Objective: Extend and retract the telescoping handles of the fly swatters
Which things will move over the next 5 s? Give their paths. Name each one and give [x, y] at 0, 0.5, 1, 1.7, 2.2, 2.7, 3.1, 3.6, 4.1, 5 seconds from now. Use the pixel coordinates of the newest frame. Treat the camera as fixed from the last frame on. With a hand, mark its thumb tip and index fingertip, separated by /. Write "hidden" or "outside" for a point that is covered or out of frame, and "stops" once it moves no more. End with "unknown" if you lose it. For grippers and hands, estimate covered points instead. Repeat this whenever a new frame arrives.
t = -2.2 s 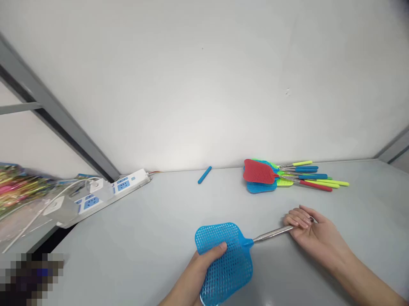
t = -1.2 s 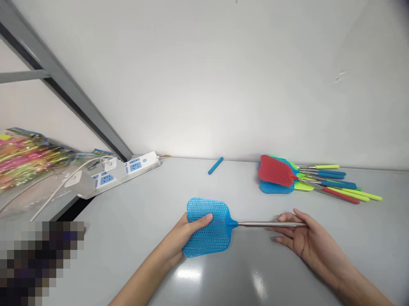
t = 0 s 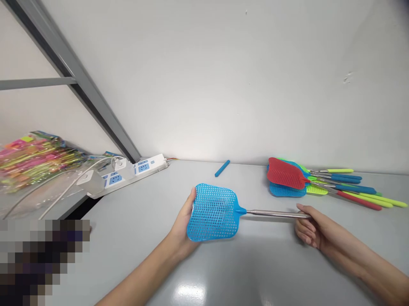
blue fly swatter with metal shaft: [226, 212] [213, 209] [208, 204] [189, 217] [190, 223] [181, 236] [178, 230] [178, 228] [182, 223] [186, 215]
blue handle grip sleeve: [222, 168] [222, 168] [222, 168] [222, 168] [222, 168] [222, 168] [221, 169] [249, 205] [283, 205] [292, 210]
left hand: [199, 192]/[219, 198] [246, 220]/[246, 206] [219, 203]/[227, 215] [200, 202]/[222, 213] [210, 206]/[229, 211] [224, 207]/[230, 234] [217, 206]/[224, 233] [218, 205]/[224, 231] [221, 205]/[227, 228] [222, 201]/[228, 225]
right hand: [298, 205]/[314, 231] [287, 205]/[299, 230] [286, 207]/[296, 233] [269, 210]/[284, 240] [268, 215]/[279, 247] [256, 190]/[256, 207] [225, 167]/[220, 167] [243, 198]/[250, 214] [285, 212]/[285, 217] [298, 213]/[290, 204]

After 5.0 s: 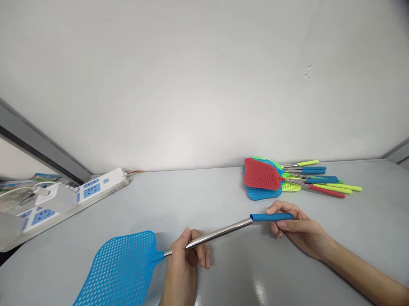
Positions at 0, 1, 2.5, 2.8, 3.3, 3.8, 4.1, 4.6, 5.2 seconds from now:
blue fly swatter with metal shaft: [137, 265] [139, 278] [159, 287] [158, 287] [149, 297] outside outside [141, 305] [158, 275]
blue handle grip sleeve: [272, 217] [273, 219] [269, 251] [274, 253] [270, 263] [263, 280] [263, 281] [257, 287] [259, 272]
left hand: [191, 228]/[200, 260] [198, 233]/[207, 263] [228, 251]/[234, 284] [227, 251]/[236, 289] [228, 261]/[239, 302] [239, 272]/outside [248, 280]/outside [240, 278]/outside [239, 259]/[241, 295]
right hand: [278, 223]/[269, 213] [281, 224]/[273, 214] [273, 236]/[263, 245] [276, 234]/[266, 246] [268, 246]/[259, 258] [267, 274]/[277, 301] [264, 270]/[269, 299] [250, 268]/[256, 302] [255, 258]/[257, 287]

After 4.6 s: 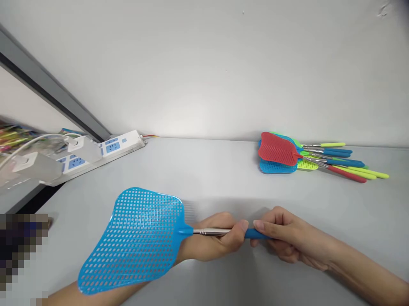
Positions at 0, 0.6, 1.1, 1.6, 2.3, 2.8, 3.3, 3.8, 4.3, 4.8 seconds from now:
blue fly swatter with metal shaft: [161, 234] [173, 216] [187, 178] [189, 188] [193, 190] [187, 206] [195, 209] [189, 209] [191, 222] [194, 223]
blue handle grip sleeve: [263, 235] [265, 225] [262, 208] [268, 224] [277, 229] [266, 224] [276, 240] [276, 227] [262, 237] [284, 250]
left hand: [246, 227]/[246, 254] [247, 214]/[244, 241] [237, 212]/[250, 206] [228, 212]/[232, 218] [231, 212]/[235, 221] [239, 225]/[237, 230] [244, 228]/[242, 237] [243, 228]/[243, 231] [235, 244]/[244, 248] [247, 245]/[248, 253]
right hand: [257, 222]/[257, 247] [261, 215]/[260, 236] [266, 205]/[257, 218] [266, 215]/[269, 237] [265, 217]/[267, 237] [269, 229]/[273, 245] [262, 227]/[271, 251] [264, 232]/[264, 242] [263, 237]/[271, 256] [265, 239]/[277, 263]

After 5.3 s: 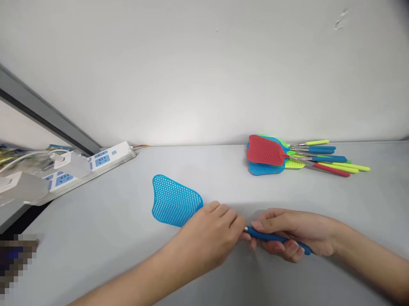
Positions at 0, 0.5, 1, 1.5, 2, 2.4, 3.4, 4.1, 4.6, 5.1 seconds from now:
blue fly swatter with metal shaft: [189, 207] [184, 207] [186, 218] [181, 221] [184, 200] [205, 174] [207, 175] [208, 177] [233, 199] [241, 193]
blue handle grip sleeve: [277, 239] [267, 224] [269, 234] [270, 234] [273, 226] [280, 200] [279, 202] [288, 194] [311, 220] [323, 234]
left hand: [238, 233]/[233, 236] [224, 221]/[225, 228] [231, 231]/[231, 238] [233, 231]/[230, 238] [238, 222]/[235, 218] [185, 158]/[179, 146] [194, 162]/[193, 165] [194, 162]/[198, 168] [216, 181]/[227, 184] [209, 175]/[221, 200]
right hand: [255, 225]/[255, 248] [266, 220]/[269, 239] [262, 223]/[272, 242] [261, 225]/[273, 237] [265, 218]/[266, 240] [272, 194]/[271, 212] [264, 192]/[267, 207] [282, 184]/[275, 203] [270, 204]/[264, 218] [269, 201]/[270, 217]

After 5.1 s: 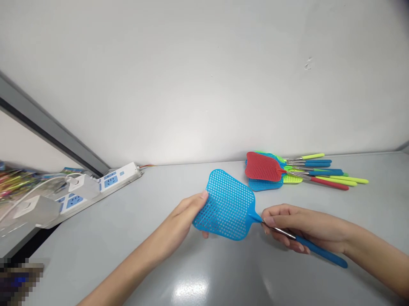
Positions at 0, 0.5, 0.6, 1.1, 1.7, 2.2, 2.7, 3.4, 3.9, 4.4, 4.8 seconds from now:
blue fly swatter with metal shaft: [240, 211] [269, 176] [268, 175] [235, 192] [214, 238] [211, 235] [210, 234] [210, 233] [210, 227] [212, 228] [207, 228]
blue handle grip sleeve: [321, 252] [278, 265] [270, 267] [310, 277] [294, 300] [285, 289] [293, 291] [304, 293] [298, 291] [306, 289] [304, 275]
left hand: [210, 195]/[221, 218] [243, 234]/[256, 256] [260, 261]/[272, 274] [260, 256]/[266, 246] [233, 233]/[240, 273] [231, 227]/[227, 262] [233, 228]/[229, 261] [233, 229]/[232, 270] [225, 222]/[230, 251] unknown
right hand: [267, 218]/[270, 235] [270, 196]/[263, 195] [269, 197]/[261, 196] [260, 213]/[249, 220] [241, 248]/[240, 274] [236, 244]/[234, 261] [237, 245]/[237, 261] [237, 242]/[240, 270] [241, 242]/[239, 263] [242, 241]/[249, 260] [239, 237]/[245, 254]

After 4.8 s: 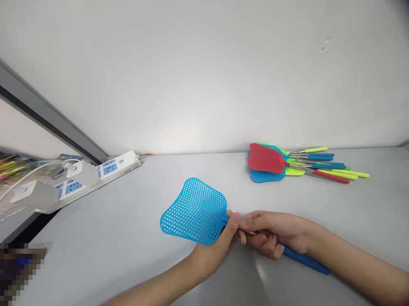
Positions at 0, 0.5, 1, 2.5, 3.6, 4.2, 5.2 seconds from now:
blue fly swatter with metal shaft: [210, 216] [202, 210] [204, 206] [204, 210] [204, 211] [203, 210] [199, 209]
blue handle grip sleeve: [305, 260] [289, 240] [288, 238] [293, 236] [296, 242] [302, 247] [298, 239]
left hand: [236, 214]/[240, 241] [236, 204]/[233, 239] [235, 204]/[232, 231] [235, 207]/[234, 235] [235, 207]/[233, 235] [232, 204]/[229, 237] [228, 203]/[220, 232]
right hand: [242, 225]/[247, 241] [233, 217]/[235, 235] [235, 215]/[238, 229] [237, 215]/[241, 234] [240, 222]/[238, 233] [239, 218]/[235, 236] [240, 213]/[237, 241]

